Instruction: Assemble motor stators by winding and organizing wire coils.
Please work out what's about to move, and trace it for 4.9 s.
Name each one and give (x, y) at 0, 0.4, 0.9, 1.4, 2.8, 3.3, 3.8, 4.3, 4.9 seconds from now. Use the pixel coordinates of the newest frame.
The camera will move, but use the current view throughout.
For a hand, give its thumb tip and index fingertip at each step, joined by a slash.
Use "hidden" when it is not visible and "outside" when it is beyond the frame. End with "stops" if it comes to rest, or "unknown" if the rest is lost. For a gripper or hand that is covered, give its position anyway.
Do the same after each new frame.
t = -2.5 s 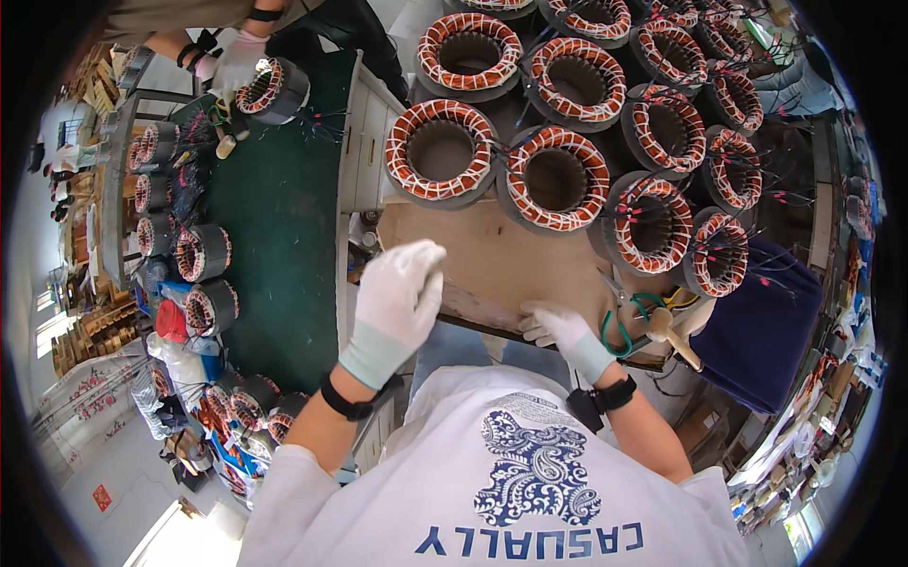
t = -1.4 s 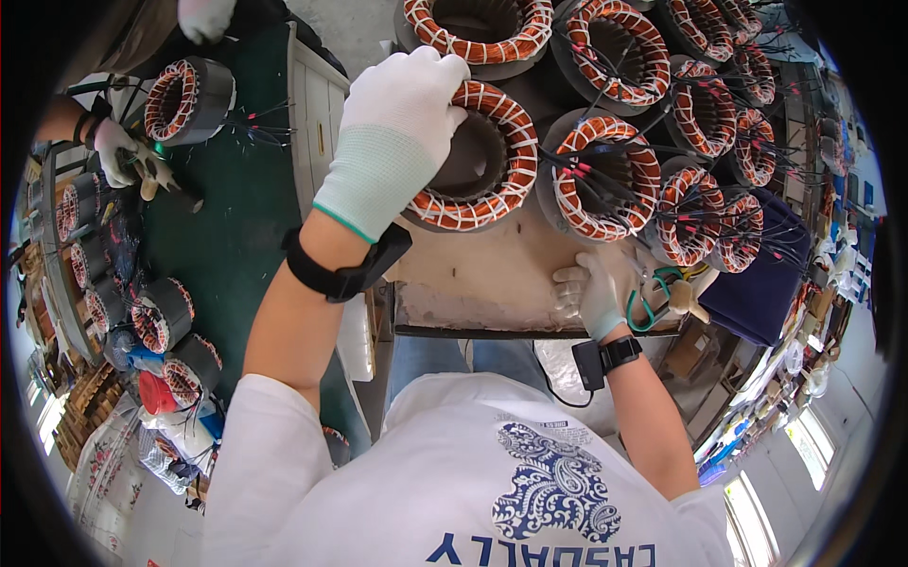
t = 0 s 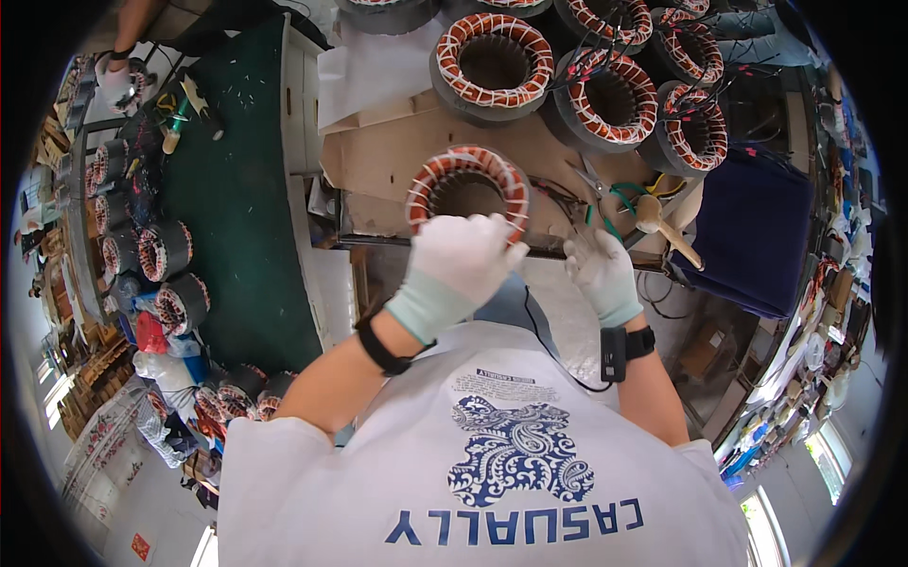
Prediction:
copper-wound motor stator: (468, 198) (488, 209) (488, 209) (477, 204) (449, 181) (462, 196) (469, 177) (466, 184) (463, 197)
left hand: (513, 246)/(493, 234) (495, 303)/(508, 286) (458, 314)/(477, 298) (517, 252)/(490, 245) (390, 184)/(410, 187) (414, 197)/(426, 205) (429, 228)/(425, 202) (445, 224)/(438, 199) (451, 245)/(443, 217)
right hand: (600, 230)/(577, 222) (577, 275)/(549, 268) (573, 267)/(546, 263) (549, 262)/(525, 260) (509, 195)/(483, 193) (523, 174)/(495, 193) (548, 218)/(523, 205) (550, 201)/(554, 162) (562, 181)/(550, 170)

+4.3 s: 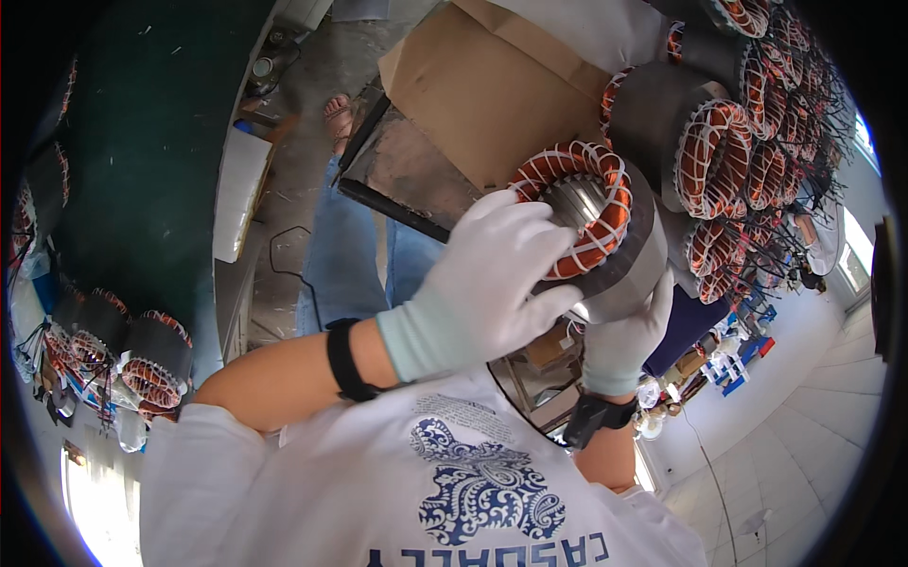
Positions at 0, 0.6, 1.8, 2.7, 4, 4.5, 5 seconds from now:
copper-wound motor stator: (585, 227) (572, 241) (552, 189) (565, 253) (168, 255) (93, 249) (46, 246)
left hand: (562, 285)/(563, 239) (544, 303)/(549, 260) (479, 202)/(466, 124) (587, 216)/(545, 219) (47, 199)/(44, 201) unknown
right hand: (619, 277)/(646, 246) (653, 283)/(637, 248) (549, 297)/(580, 258) (600, 290)/(586, 261) (169, 303)/(169, 293) (104, 283)/(102, 273) (54, 296)/(53, 276)

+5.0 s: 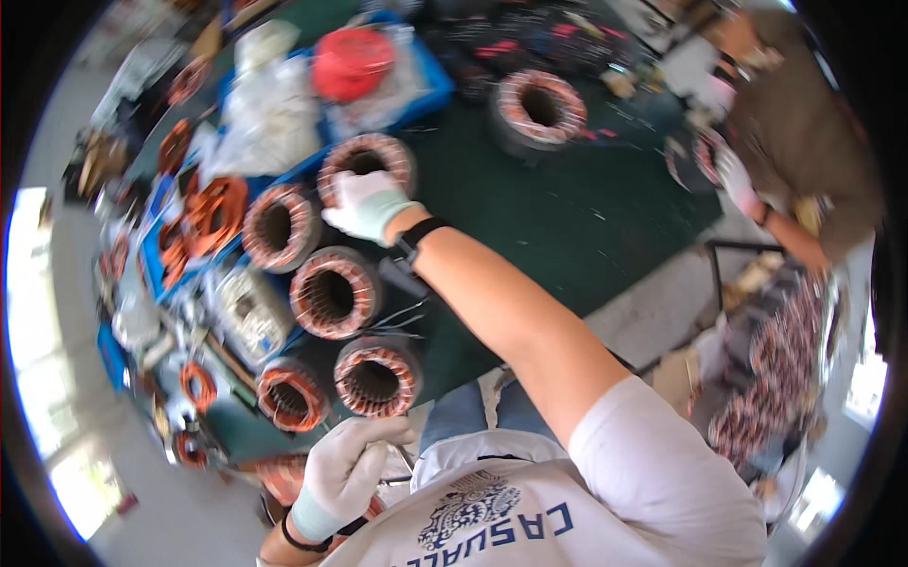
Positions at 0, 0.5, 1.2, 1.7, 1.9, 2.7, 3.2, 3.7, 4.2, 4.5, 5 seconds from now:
copper-wound motor stator: (367, 173) (362, 194) stops
copper-wound motor stator: (717, 401) (717, 401) (717, 401) (717, 401) (717, 401) (717, 401) (704, 391) (695, 379) (657, 367) (642, 401) (642, 399)
left hand: (372, 450)/(396, 430) (540, 455)/(533, 451) (392, 505)/(394, 500) (621, 429)/(615, 419) (662, 419)/(657, 410) (707, 399)/(708, 392) (700, 429)/(701, 416) (693, 413)/(699, 402) (644, 409)/(635, 402) (614, 461)/(603, 453) (612, 446)/(598, 442)
right hand: (326, 209)/(339, 195) (598, 414)/(590, 403) (640, 452)/(636, 442) (644, 453)/(638, 444) (640, 454)/(634, 445) (640, 441)/(631, 438) (642, 440)/(633, 437) (677, 415)/(676, 405) (697, 386)/(687, 384) (640, 438)/(651, 431) (657, 468)/(661, 461)

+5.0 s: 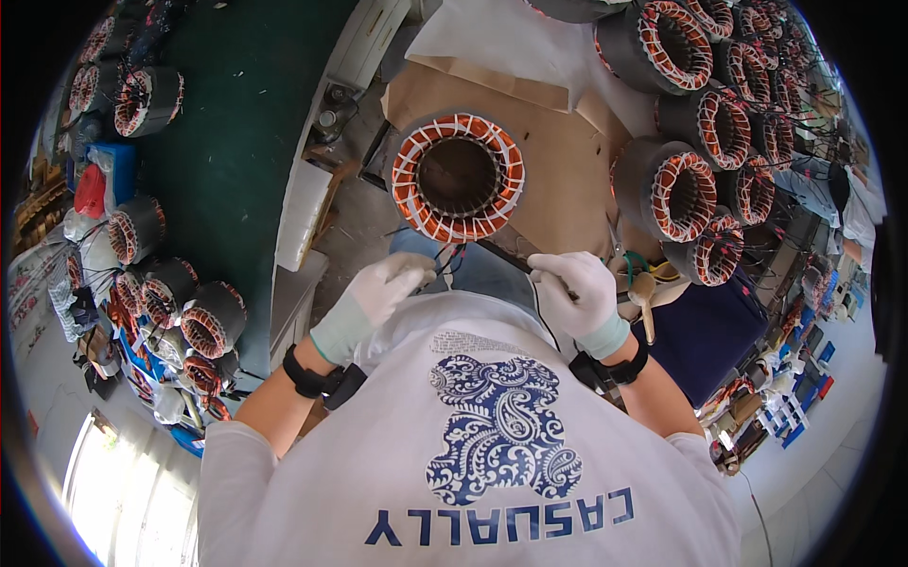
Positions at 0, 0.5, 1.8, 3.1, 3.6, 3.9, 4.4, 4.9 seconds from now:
copper-wound motor stator: (457, 177) (458, 173) (513, 164) (532, 132) (543, 115) (513, 207) (530, 181) (542, 145)
left hand: (419, 271)/(426, 267) (411, 243)/(419, 245) (434, 223)/(442, 195) (486, 125)/(483, 126) (493, 132)/(493, 128) (479, 201)/(473, 208) (482, 177)/(481, 171) (509, 130)/(500, 126)
right hand: (545, 276)/(535, 263) (424, 237)/(448, 205) (593, 148)/(563, 136) (619, 117)/(581, 111) (615, 141)/(576, 130) (578, 211)/(543, 215) (601, 171)/(567, 161) (615, 161)/(588, 143)

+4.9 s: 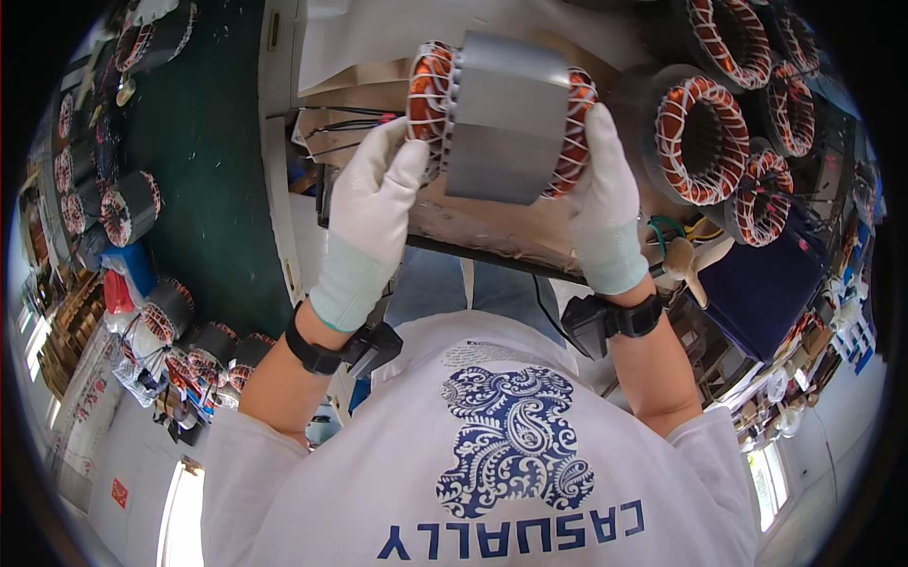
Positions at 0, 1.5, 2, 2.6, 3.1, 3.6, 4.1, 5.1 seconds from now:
copper-wound motor stator: (501, 119) (496, 121) (470, 159) (464, 143) (489, 101) (427, 183) (468, 126) (210, 318)
left hand: (421, 136)/(426, 125) (471, 208)/(461, 170) (472, 243)/(446, 215) (457, 236)/(453, 186) (443, 198)/(433, 150) (355, 194)/(336, 135) (417, 123)/(432, 52) (203, 292)/(228, 291)
right hand: (593, 116)/(553, 101) (611, 139)/(643, 106) (636, 197)/(627, 148) (608, 117)/(586, 99) (598, 197)/(582, 151) (507, 292)/(502, 229) (527, 282)/(534, 200) (311, 311)/(331, 255)

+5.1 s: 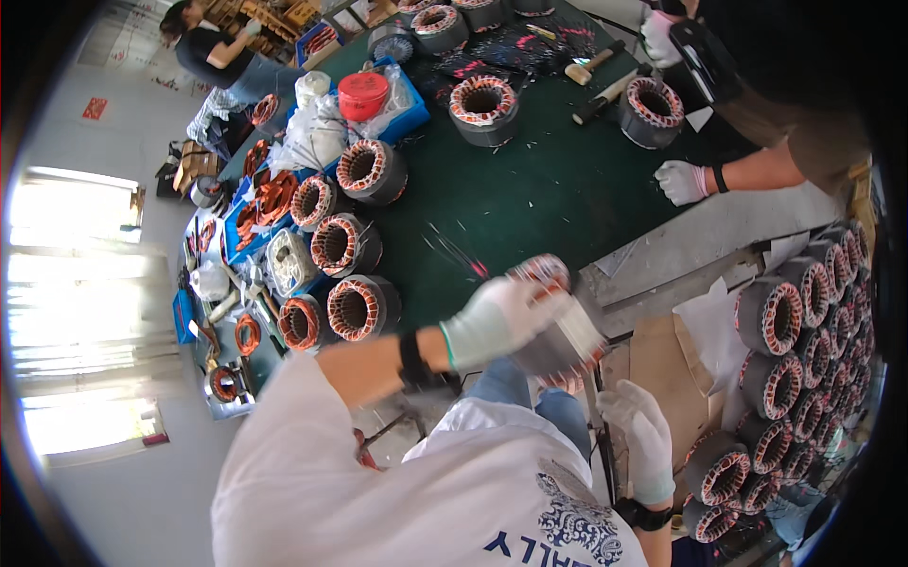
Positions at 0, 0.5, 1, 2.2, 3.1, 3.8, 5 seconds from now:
copper-wound motor stator: (553, 320) (406, 233) (399, 215) stops
copper-wound motor stator: (717, 471) (717, 471) (717, 471) (717, 471) (717, 471) (721, 467) (687, 389)
left hand: (564, 303)/(544, 310) (425, 258)/(407, 253) (461, 268)/(468, 251) (673, 487)/(678, 480) (693, 480)/(699, 477) (699, 500)/(706, 485) (603, 430)/(609, 428)
right hand: (641, 414)/(623, 389) (593, 400)/(580, 386) (572, 406)/(568, 389) (674, 494)/(670, 478) (666, 494)/(666, 483) (677, 489)/(679, 490) (652, 394)/(667, 391)

